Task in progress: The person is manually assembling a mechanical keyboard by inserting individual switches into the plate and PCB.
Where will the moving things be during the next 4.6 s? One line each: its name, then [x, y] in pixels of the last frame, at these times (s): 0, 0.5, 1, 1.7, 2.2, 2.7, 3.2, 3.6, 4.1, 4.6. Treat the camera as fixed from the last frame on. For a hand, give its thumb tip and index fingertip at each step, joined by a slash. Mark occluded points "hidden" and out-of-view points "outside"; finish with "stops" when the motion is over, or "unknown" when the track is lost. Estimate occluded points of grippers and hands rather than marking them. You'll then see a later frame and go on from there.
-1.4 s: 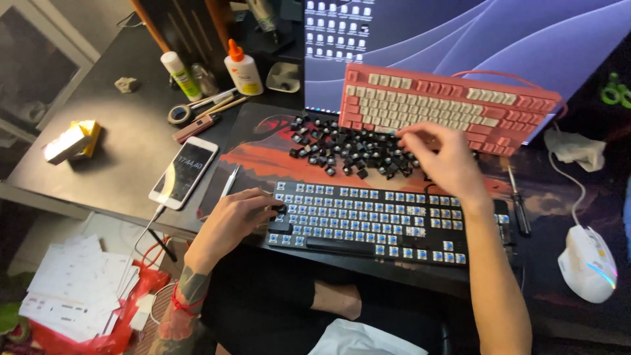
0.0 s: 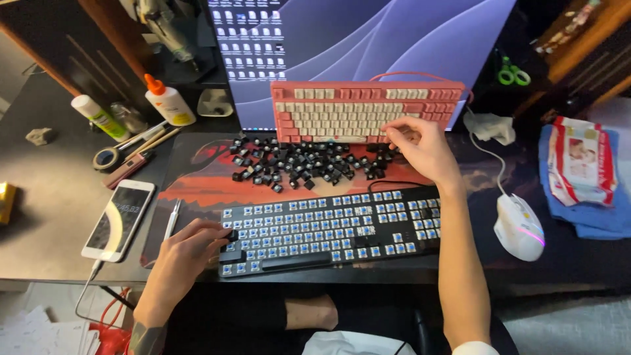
small black keycap: hidden hidden hidden hidden hidden [277, 176] [279, 204] hidden hidden hidden
left hand: [224, 247]/[229, 233] [220, 248]/[228, 237] [241, 280]/[218, 226] [229, 167]/[228, 159] [256, 154]/[253, 150] [275, 172]/[269, 178] [274, 203]/[270, 206] [220, 170]/[218, 182] [222, 224]/[216, 222] [223, 231]/[221, 231]
right hand: [388, 131]/[381, 130] [404, 142]/[399, 143] [357, 158]/[355, 152] [296, 195]/[298, 186] [330, 269]/[288, 200] [320, 256]/[291, 182] [280, 212]/[281, 203] [235, 232]/[234, 229] stops

